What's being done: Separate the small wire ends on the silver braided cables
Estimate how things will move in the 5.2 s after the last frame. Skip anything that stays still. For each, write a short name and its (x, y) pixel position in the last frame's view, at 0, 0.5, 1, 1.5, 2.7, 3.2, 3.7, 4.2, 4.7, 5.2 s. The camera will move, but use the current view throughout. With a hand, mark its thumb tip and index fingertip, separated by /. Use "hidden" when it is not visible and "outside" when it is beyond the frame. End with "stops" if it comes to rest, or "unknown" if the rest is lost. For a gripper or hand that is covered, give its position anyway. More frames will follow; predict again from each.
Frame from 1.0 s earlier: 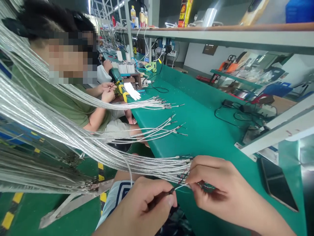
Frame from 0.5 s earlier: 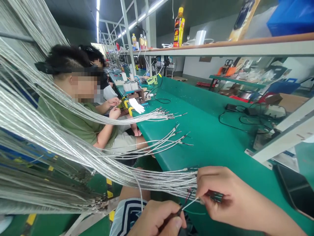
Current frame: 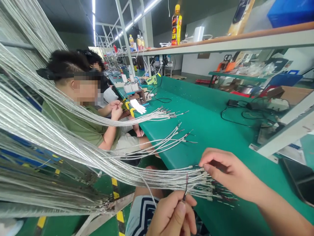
silver braided cable: (185, 204) (181, 202) (182, 198) (182, 192) (190, 184) (186, 182) (185, 183) (194, 190) (193, 189) (197, 193)
right hand: (204, 168)/(203, 170) (191, 188)/(190, 193) (190, 191)/(181, 189) (192, 194)/(184, 190) (196, 166)/(197, 173) (198, 165)/(203, 173) (194, 164)/(192, 166) (193, 176)/(196, 178) (200, 171)/(198, 180) (205, 170)/(199, 178)

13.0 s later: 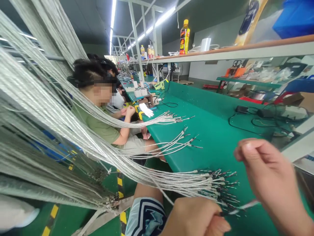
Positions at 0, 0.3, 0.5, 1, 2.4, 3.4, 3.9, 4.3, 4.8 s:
silver braided cable: hidden (235, 126) (196, 120) (200, 138) hidden hidden hidden hidden hidden
silver braided cable: hidden hidden hidden hidden (180, 189) (191, 200) (187, 196) (190, 194) (193, 198)

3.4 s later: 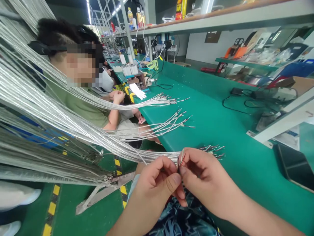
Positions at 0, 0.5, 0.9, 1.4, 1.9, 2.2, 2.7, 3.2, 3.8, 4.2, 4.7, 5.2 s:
silver braided cable: (179, 170) (175, 167) (177, 165) (181, 169) (179, 165) (177, 166) (177, 168) (175, 165) (173, 168) (176, 161) (177, 160) (174, 164)
left hand: (182, 174)/(178, 180) (175, 169)/(178, 177) (180, 166)/(179, 174) (179, 172)/(179, 182) (179, 169)/(182, 173) (175, 165)/(177, 171) (170, 166)/(173, 173) (171, 163)/(172, 166) (170, 165)/(172, 172) (174, 156)/(173, 161) (177, 156)/(176, 163) (172, 153)/(172, 162)
right hand: (179, 175)/(184, 178) (180, 166)/(179, 173) (182, 163)/(183, 171) (188, 169)/(189, 172) (185, 168)/(188, 173) (183, 167)/(185, 171) (184, 169)/(183, 172) (179, 165)/(181, 168) (179, 168)/(180, 171) (180, 163)/(183, 164) (177, 159)/(180, 162) (177, 162)/(180, 165)

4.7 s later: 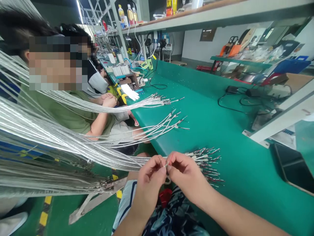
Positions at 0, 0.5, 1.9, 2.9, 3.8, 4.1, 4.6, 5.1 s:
silver braided cable: (166, 169) (163, 175) (161, 168) (163, 170) (165, 170) (170, 176) (172, 181) (159, 175)
left hand: (166, 165)/(165, 173) (159, 162)/(160, 172) (167, 171)/(162, 179) (169, 174)/(163, 181) (167, 170)/(162, 179) (162, 173)/(170, 179) (165, 178)/(171, 187) (159, 174)/(161, 183)
right hand: (166, 169)/(169, 171) (166, 172)/(169, 175) (168, 172)/(160, 170) (164, 170)/(165, 172) (168, 169)/(169, 173) (178, 177)/(178, 181) (192, 184)/(192, 191) (214, 175)/(219, 186)

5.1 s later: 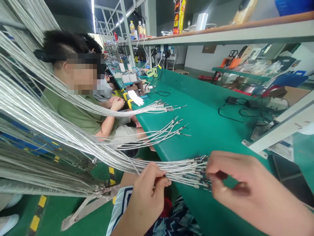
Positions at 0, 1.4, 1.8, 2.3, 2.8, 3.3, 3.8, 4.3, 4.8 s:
silver braided cable: (164, 177) (171, 175) (165, 172) (169, 175) (170, 177) (175, 179) (171, 187) (168, 189) (169, 183)
left hand: (164, 177)/(166, 185) (173, 176)/(174, 184) (170, 172)/(169, 180) (173, 177)/(169, 186) (175, 178)/(170, 188) (176, 179)/(173, 192) (171, 184)/(168, 197) (167, 186)/(166, 197) (170, 183)/(167, 192)
right hand: (215, 179)/(220, 188) (174, 167)/(177, 174) (172, 165)/(176, 174) (170, 171)/(172, 178) (177, 181)/(175, 184) (180, 181)/(184, 190) (196, 183)/(200, 193) (198, 173)/(198, 175) (175, 166)/(174, 172)

